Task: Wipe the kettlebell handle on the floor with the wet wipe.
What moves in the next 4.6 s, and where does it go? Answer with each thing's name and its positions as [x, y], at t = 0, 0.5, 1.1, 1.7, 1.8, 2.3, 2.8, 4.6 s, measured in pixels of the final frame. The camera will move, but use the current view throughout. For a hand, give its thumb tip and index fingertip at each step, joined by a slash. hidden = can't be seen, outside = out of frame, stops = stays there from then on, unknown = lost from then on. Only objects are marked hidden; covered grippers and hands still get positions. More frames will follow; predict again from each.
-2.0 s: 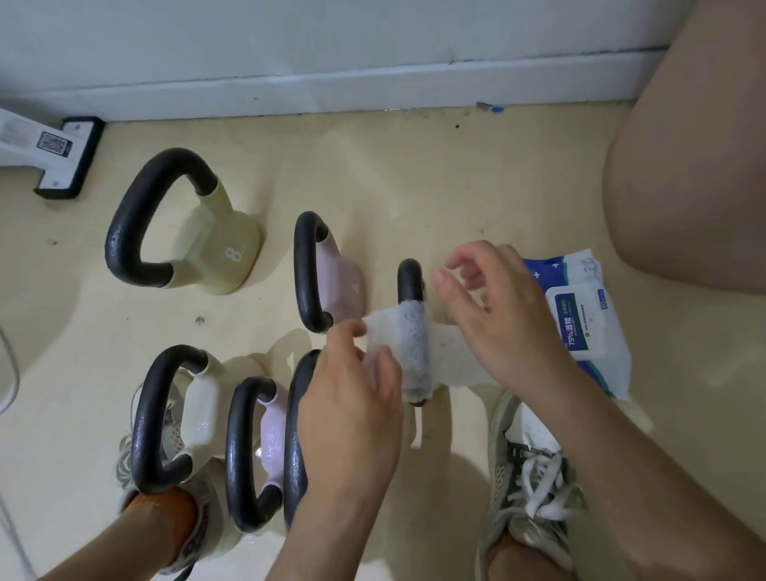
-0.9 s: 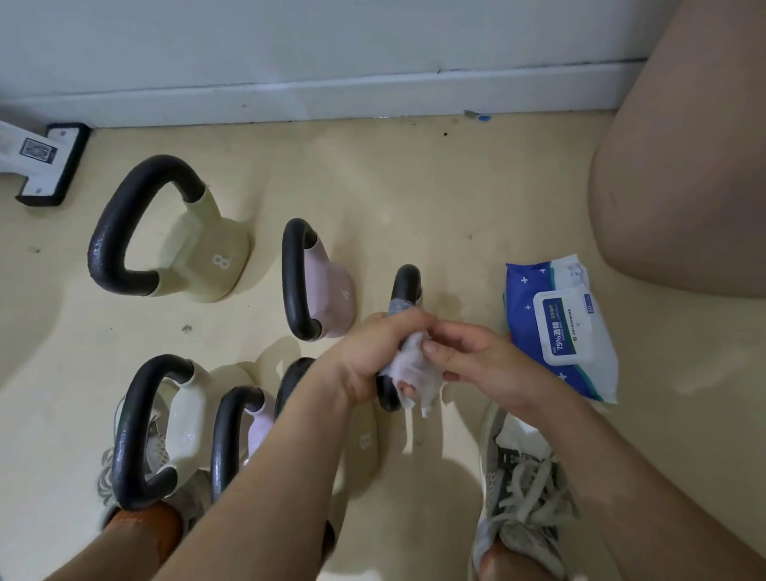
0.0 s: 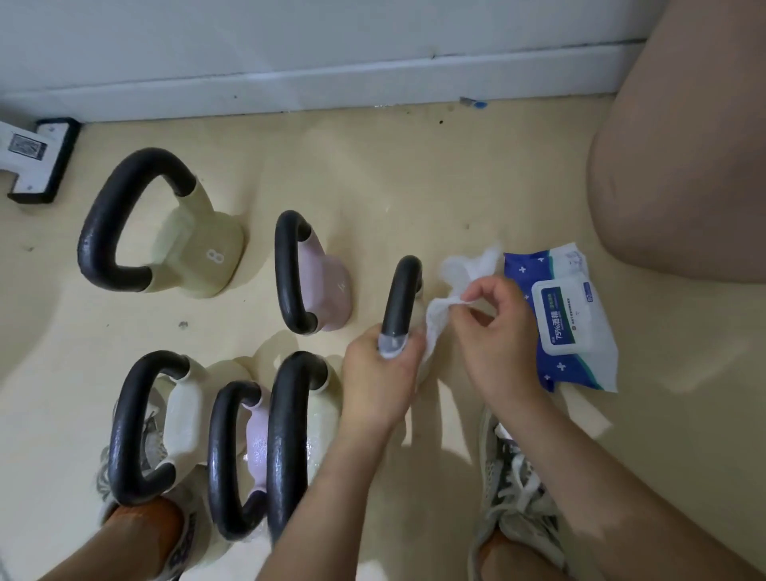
white wet wipe: [440, 309] [394, 378] [384, 379] [420, 338] [425, 331] [453, 300] [487, 317] [378, 328]
small cream kettlebell with black handle: [402, 323] [423, 325] [412, 320] [441, 331] [439, 331] [440, 323] [438, 336] [440, 342]
blue and white pack of wipes: [563, 317] [563, 317] [563, 317] [563, 317] [567, 305] [596, 292] [640, 283] [640, 283]
left hand: [413, 335]/[402, 359] [403, 362]/[419, 366] [408, 373]/[358, 314] [445, 287]/[440, 263] [440, 280]/[437, 266] [452, 293]/[434, 312] [505, 316]/[481, 293] [400, 337]/[405, 328]
right hand: [456, 309]/[461, 301] [401, 359]/[379, 319] [395, 356]/[384, 345] [446, 330]/[434, 308] [475, 323]/[460, 293] [566, 337]/[529, 297] [485, 295]/[465, 292] [394, 326]/[387, 331]

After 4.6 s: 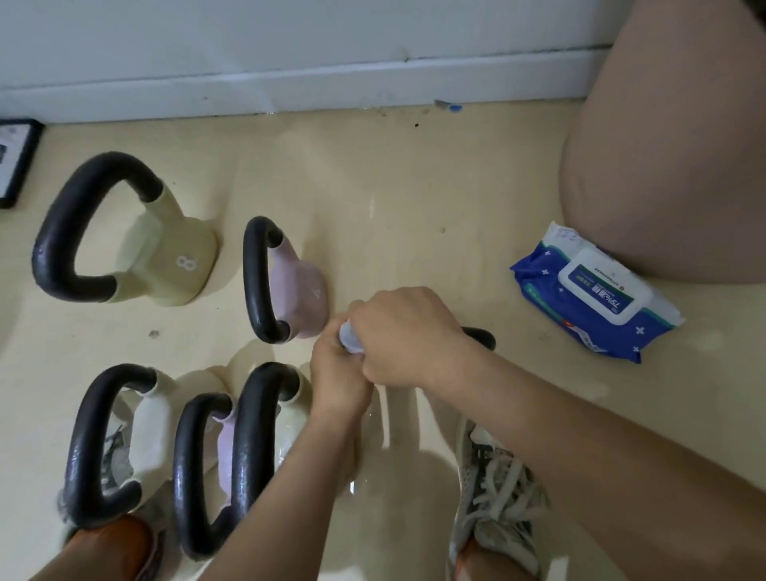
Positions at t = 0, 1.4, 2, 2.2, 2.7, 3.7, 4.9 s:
white wet wipe: [349, 337] hidden [336, 323] [403, 288] [431, 273] [440, 286] [418, 321]
small cream kettlebell with black handle: [413, 350] [401, 343] [394, 342] [410, 342] [437, 349] [446, 350] [437, 350]
left hand: [374, 345]/[377, 336] [504, 333]/[475, 346] [356, 340]/[363, 315] [369, 288]/[383, 299] [423, 273]/[424, 287] [371, 246]/[407, 241] [395, 332]/[419, 288]
right hand: [364, 335]/[357, 340] [515, 303]/[495, 292] [389, 359]/[435, 360] [395, 359]/[435, 373] [458, 312]/[447, 311] [507, 298]/[539, 301] [405, 293]/[394, 307]

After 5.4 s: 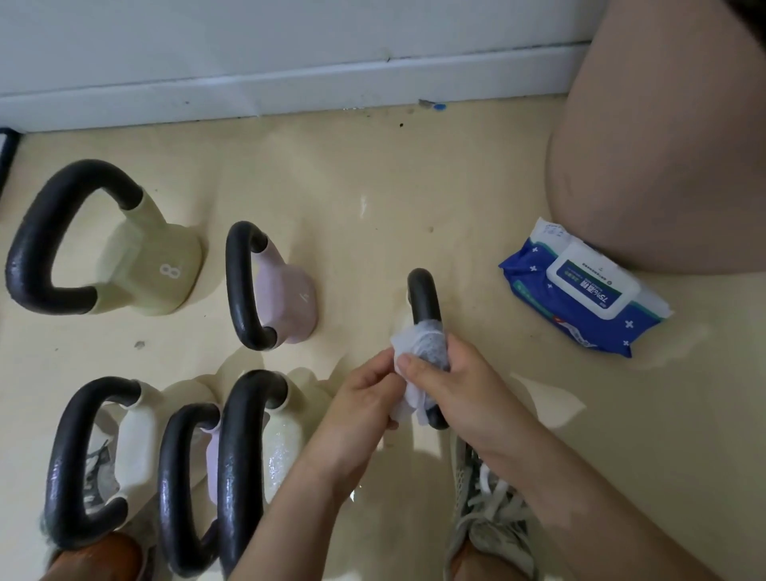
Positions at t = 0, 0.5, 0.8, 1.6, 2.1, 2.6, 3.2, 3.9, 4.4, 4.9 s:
white wet wipe: [419, 359] [449, 349] [426, 392] [427, 373] [419, 277] [409, 274] [417, 272] [420, 284] [424, 346] [435, 333]
left hand: [411, 376]/[435, 375] [452, 300]/[442, 309] [453, 394]/[444, 360] [427, 361]/[446, 359] [410, 248]/[395, 257] [397, 295]/[404, 277] [421, 278]/[432, 290] [411, 290]/[408, 303] [419, 398]/[432, 327] [432, 338]/[451, 329]
right hand: [400, 356]/[396, 343] [465, 339]/[450, 310] [447, 399]/[441, 381] [430, 375]/[422, 371] [430, 265]/[425, 254] [428, 290]/[416, 277] [425, 287]/[420, 283] [422, 283]/[413, 291] [433, 400]/[421, 328] [456, 353]/[428, 335]

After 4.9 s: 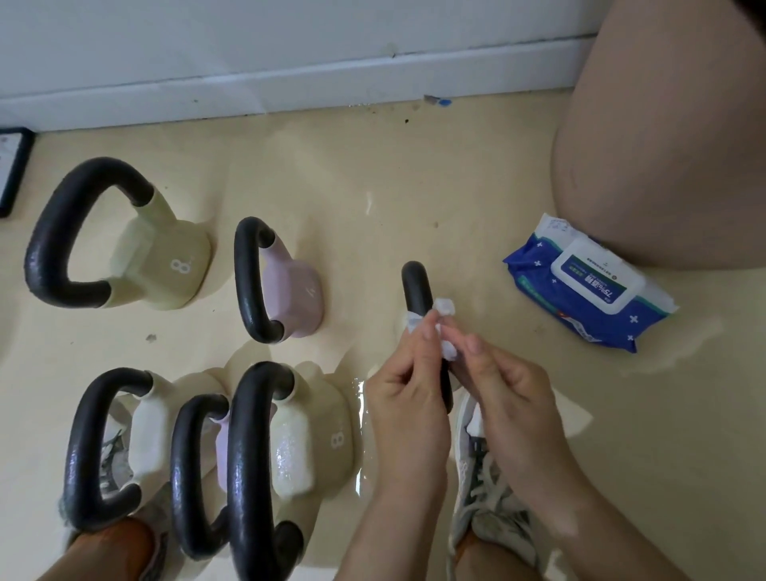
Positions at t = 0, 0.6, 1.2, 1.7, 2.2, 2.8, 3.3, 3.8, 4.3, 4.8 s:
white wet wipe: [438, 326] [426, 415] [423, 337] [421, 274] [428, 387] [400, 377] [304, 272] [269, 261] outside hidden
small cream kettlebell with black handle: [425, 335] [426, 342] [428, 340] [429, 348] [418, 334] [410, 322] [342, 250] [328, 242] [327, 262] [327, 262]
left hand: [435, 330]/[454, 322] [453, 409]/[440, 374] [414, 263]/[417, 290] [415, 255]/[426, 281] [403, 379]/[418, 366] [449, 404]/[440, 339] [353, 310]/[347, 262] [305, 277]/[312, 262] outside unknown
right hand: [458, 345]/[431, 328] [449, 408]/[427, 364] [427, 309]/[410, 282] [399, 285]/[393, 260] [445, 399]/[460, 308] [387, 313]/[401, 337] [314, 249]/[321, 261] [300, 224]/[311, 236] outside unknown

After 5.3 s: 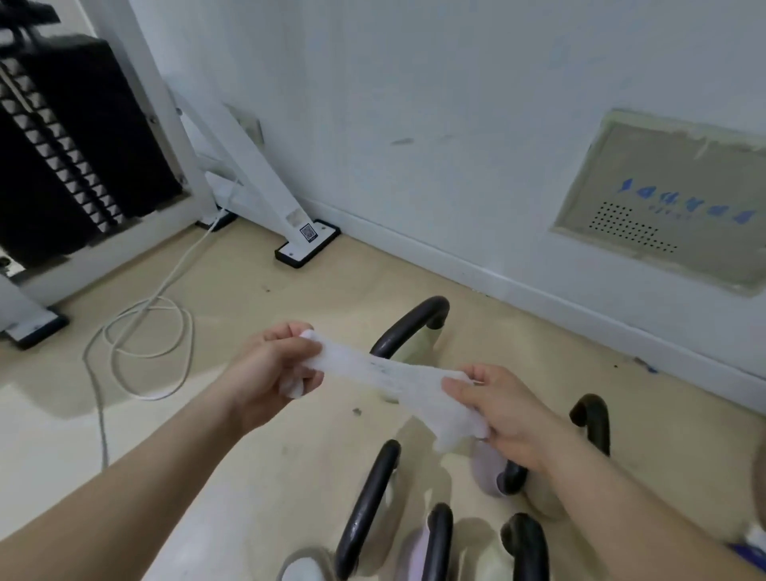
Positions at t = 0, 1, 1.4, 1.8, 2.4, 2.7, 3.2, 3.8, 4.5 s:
white wet wipe: [401, 383] [382, 365] [327, 433] hidden hidden hidden [294, 443] [288, 451] [295, 504]
yellow-green 8 kettlebell with black handle: [410, 341] [389, 359] [335, 427] [347, 412] [329, 425] [332, 429] [337, 428] [342, 422] [320, 437]
left hand: [321, 351]/[309, 349] [390, 373]/[391, 381] [319, 438]/[317, 426] [354, 380]/[353, 367] [384, 393]/[385, 393] [329, 421]/[323, 419] [306, 460]/[300, 435] [293, 464]/[284, 442] [288, 499]/[299, 465]
right hand: [442, 385]/[446, 391] [391, 393]/[372, 394] [348, 407]/[349, 411] [390, 398]/[373, 365] [395, 396]/[373, 367] [343, 422]/[320, 397] [275, 470]/[276, 463] [265, 468]/[278, 454] [289, 511]/[291, 488]

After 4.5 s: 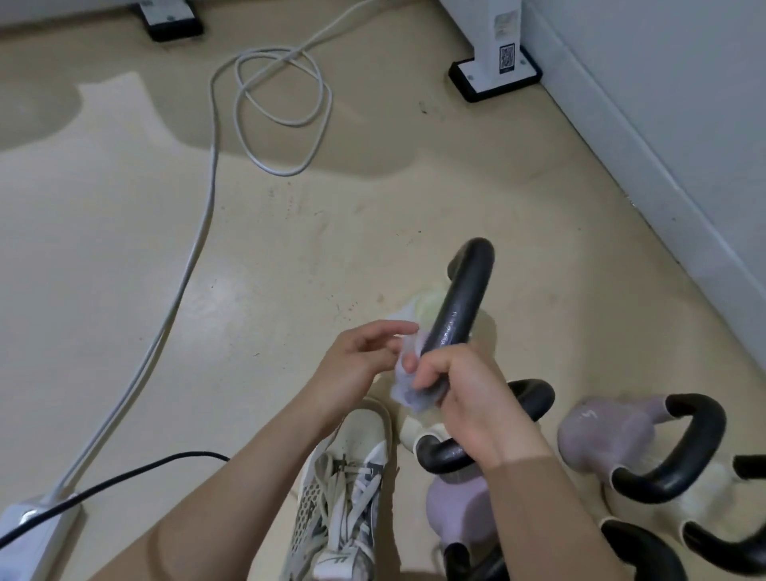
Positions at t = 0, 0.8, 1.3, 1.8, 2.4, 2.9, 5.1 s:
white wet wipe: [413, 377] [425, 349] [430, 353] [457, 311] [451, 329] [460, 311] [406, 250]
yellow-green 8 kettlebell with black handle: [449, 317] [449, 312] [446, 311] [455, 305] [455, 306] [448, 322] [436, 303]
left hand: [399, 363]/[422, 335] [407, 362]/[409, 350] [431, 291]/[429, 296] [456, 337]/[470, 321] [468, 340]/[440, 281] [494, 235]/[470, 233] [446, 229]/[428, 244]
right hand: [417, 387]/[424, 362] [425, 321]/[427, 314] [457, 253]/[417, 284] [455, 301]/[436, 301] [458, 328]/[461, 298] [480, 308]/[475, 279] [443, 339]/[446, 323]

